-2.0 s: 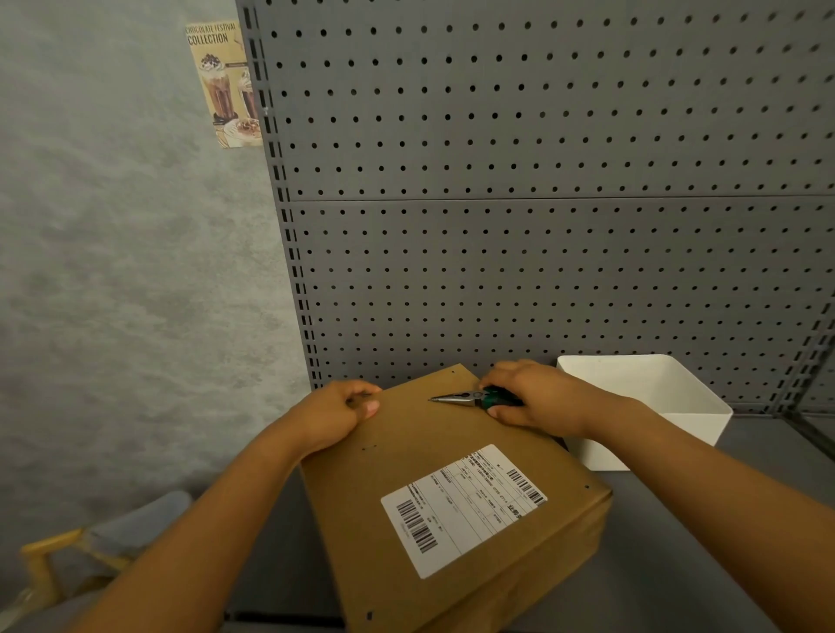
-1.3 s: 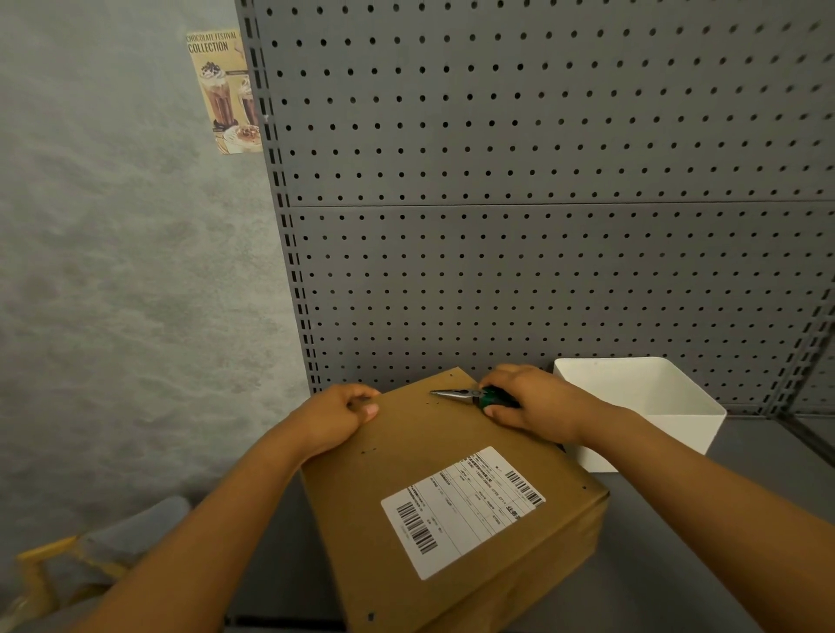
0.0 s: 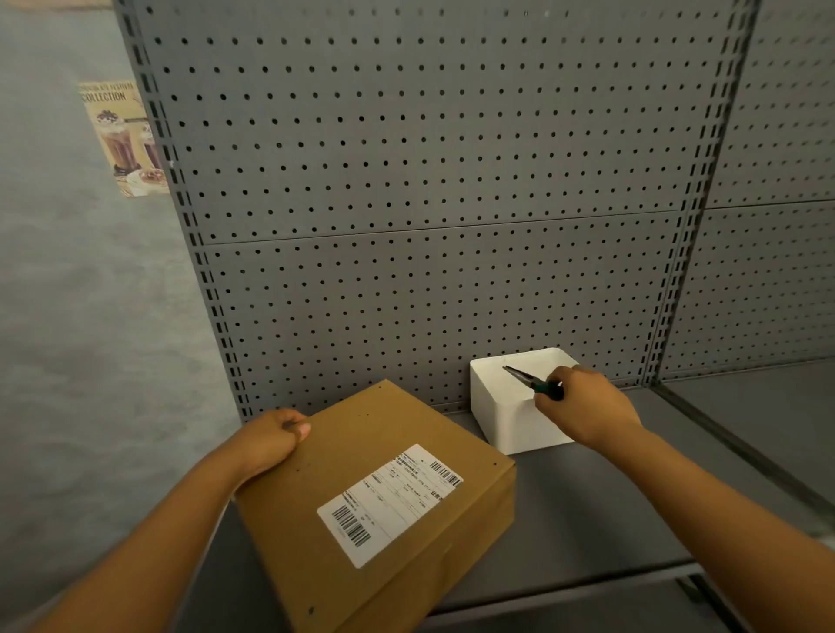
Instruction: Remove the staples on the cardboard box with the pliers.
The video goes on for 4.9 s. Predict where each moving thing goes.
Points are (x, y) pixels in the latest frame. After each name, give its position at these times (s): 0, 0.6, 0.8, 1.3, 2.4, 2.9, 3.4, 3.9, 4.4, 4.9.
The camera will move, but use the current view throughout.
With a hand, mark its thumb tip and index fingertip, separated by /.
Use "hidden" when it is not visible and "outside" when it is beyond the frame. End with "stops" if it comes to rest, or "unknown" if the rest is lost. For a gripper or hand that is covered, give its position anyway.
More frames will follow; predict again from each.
brown cardboard box: (376, 505) (377, 507) (376, 511) (388, 506) (392, 496) stops
green-handled pliers: (543, 386) (444, 418) (445, 419) (435, 421) (394, 428) (388, 426) (387, 426) (388, 425) (391, 417) (431, 398)
left hand: (309, 421)/(316, 423) (283, 423)/(279, 408) (257, 443)/(210, 446) (269, 439)/(263, 437) (334, 438)/(313, 415) (338, 440)/(304, 402) (343, 444)/(319, 404) (343, 444)/(323, 405) (344, 444)/(325, 405) (356, 439)/(327, 405)
right hand: (540, 390)/(549, 390) (429, 433)/(446, 410) (430, 431)/(451, 411) (425, 435)/(434, 412) (387, 438)/(381, 410) (383, 436)/(373, 414) (384, 434)/(380, 418) (384, 433)/(377, 413) (386, 427)/(381, 410) (424, 404)/(430, 394)

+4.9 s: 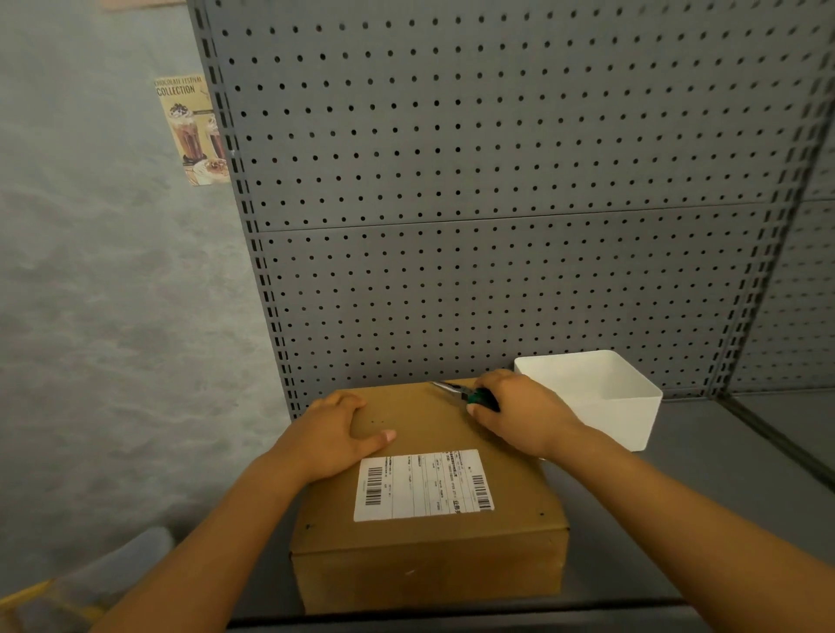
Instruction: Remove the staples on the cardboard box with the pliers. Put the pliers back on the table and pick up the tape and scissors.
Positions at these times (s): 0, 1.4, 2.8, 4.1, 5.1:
brown cardboard box: (425, 491) (426, 491) (404, 470) stops
green-handled pliers: (472, 394) (517, 420) (705, 412) outside outside
left hand: (395, 431)/(368, 394) (360, 432)/(333, 418) (610, 412)/(600, 375) outside outside
right hand: (466, 401)/(471, 391) (495, 435)/(521, 418) (699, 423)/(710, 400) outside outside

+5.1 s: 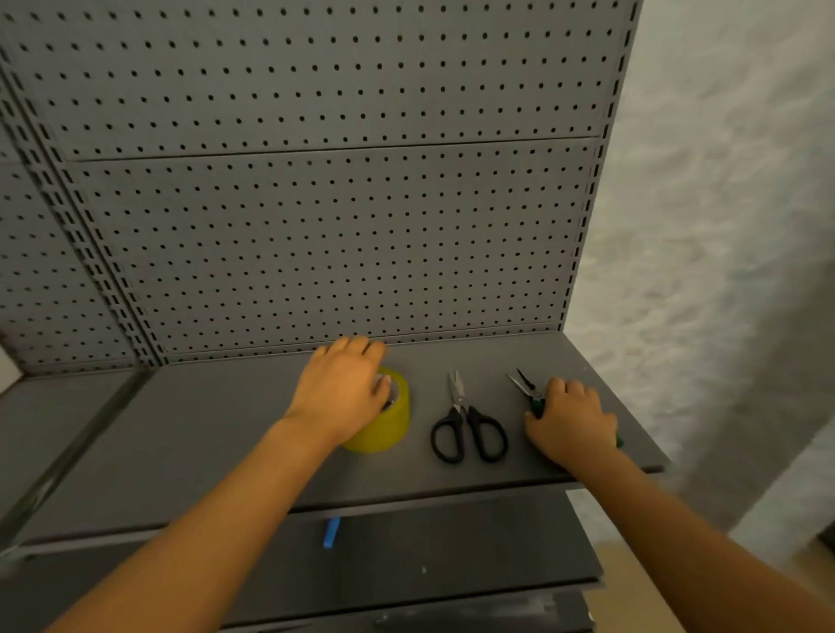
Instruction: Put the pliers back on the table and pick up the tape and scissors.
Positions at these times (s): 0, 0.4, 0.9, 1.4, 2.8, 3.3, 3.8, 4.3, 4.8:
green-handled pliers: (538, 403) (537, 397) (536, 396) (557, 392) stops
yellow tape roll: (378, 414) (378, 414) (378, 414) (373, 406) (132, 431) outside outside outside outside
black-handled scissors: (466, 423) (466, 423) (466, 423) (457, 420) (289, 414) (68, 443) outside outside outside
left hand: (389, 369)/(388, 338) (387, 371)/(385, 343) (383, 381)/(380, 365) (386, 429)/(381, 408) (141, 464)/(136, 430) outside outside outside outside
right hand: (525, 408)/(549, 393) (525, 396)/(547, 385) (524, 392)/(547, 388) (452, 407)/(473, 390) (281, 428)/(294, 413) (39, 465)/(80, 432) outside outside outside

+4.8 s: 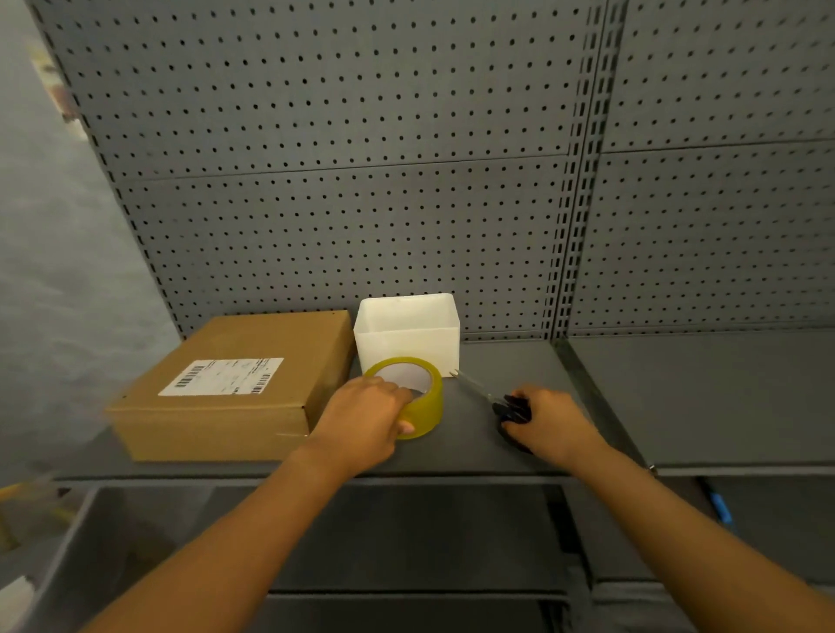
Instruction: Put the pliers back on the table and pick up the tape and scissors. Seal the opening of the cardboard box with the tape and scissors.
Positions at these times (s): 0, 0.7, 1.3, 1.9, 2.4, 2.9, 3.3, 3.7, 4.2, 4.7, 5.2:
black-handled scissors: (505, 409) (477, 423) (490, 426) stops
white plastic bin: (408, 334) (408, 334) (408, 334) (411, 341) (415, 332) (463, 294) (556, 290) (606, 328) (607, 340) (609, 336) (620, 333)
left hand: (418, 417)/(423, 383) (406, 430)/(409, 413) (383, 341)/(371, 327) (374, 319)/(365, 321) (365, 323)/(372, 310) (412, 284)/(415, 268) (515, 280)/(515, 264) (578, 323)/(572, 308) (578, 322)/(573, 315) (589, 308)/(576, 314) (530, 304)/(521, 285)
right hand: (501, 421)/(513, 412) (479, 429)/(489, 415) (478, 366)/(484, 357) (448, 313)/(460, 316) (460, 319)/(454, 328) (517, 290)/(502, 285) (627, 283)/(605, 279) (686, 316)/(662, 319) (681, 322)/(664, 333) (674, 309)/(662, 327) (586, 303)/(571, 282)

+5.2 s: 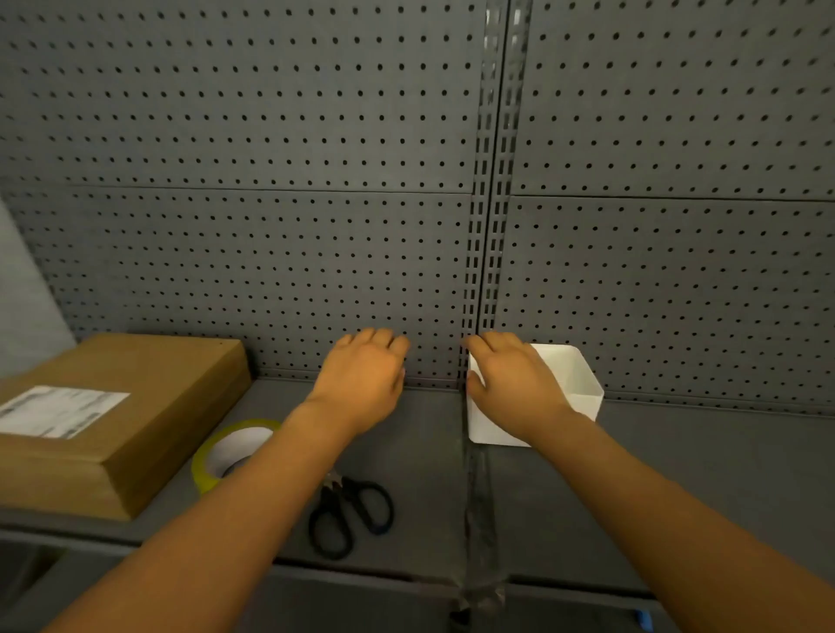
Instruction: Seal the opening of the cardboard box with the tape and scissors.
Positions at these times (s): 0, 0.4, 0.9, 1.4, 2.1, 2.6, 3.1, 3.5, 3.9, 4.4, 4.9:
brown cardboard box: (111, 418) (111, 418) (111, 418) (142, 424) (83, 436) (35, 428) stops
left hand: (405, 359)/(405, 335) (269, 355)/(277, 330) (110, 355)/(124, 329) (37, 371)/(31, 362) (33, 379)/(39, 375) (133, 370)/(157, 352) (178, 359)/(212, 339) stops
right hand: (471, 363)/(463, 337) (355, 366)/(358, 335) (231, 379)/(249, 352) (155, 375)/(209, 361) (134, 393)/(197, 370) (183, 361)/(219, 362) (195, 366)/(234, 359) (191, 366)/(228, 366) (188, 363)/(221, 351) (187, 363)/(215, 358) (186, 364)/(212, 371)

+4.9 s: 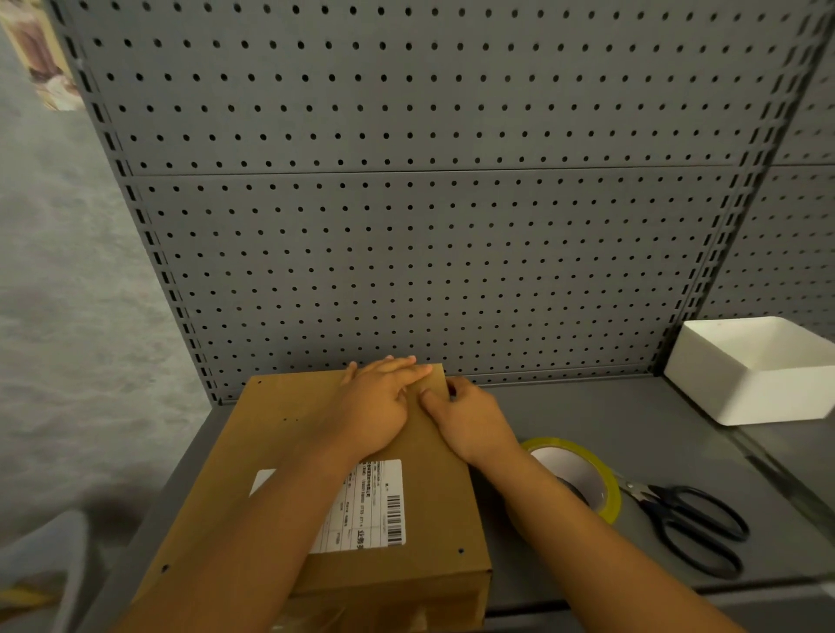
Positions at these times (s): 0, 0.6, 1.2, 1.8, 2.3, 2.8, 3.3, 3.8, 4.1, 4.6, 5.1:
yellow tape roll: (569, 486) (569, 486) (544, 448) (503, 377) (501, 378) (509, 378) (511, 371) (511, 364) (510, 351) (499, 374) (515, 402)
left hand: (396, 382)/(429, 355) (395, 379)/(427, 356) (410, 365)/(422, 358) (499, 383)/(477, 338) (473, 394)/(473, 334) (477, 348)/(481, 332) (467, 338)/(467, 343) (434, 326)/(443, 336) (451, 325)/(454, 337) (458, 318)/(456, 332) (462, 334)/(458, 325)
right hand: (422, 386)/(430, 390) (538, 454)/(532, 416) (548, 408)/(556, 406) (525, 352)/(527, 326) (496, 347)/(499, 353) (500, 352)/(505, 353) (494, 365)/(511, 352) (495, 383)/(514, 367) (488, 383)/(516, 362) (540, 321)/(532, 331) (513, 338)/(494, 362)

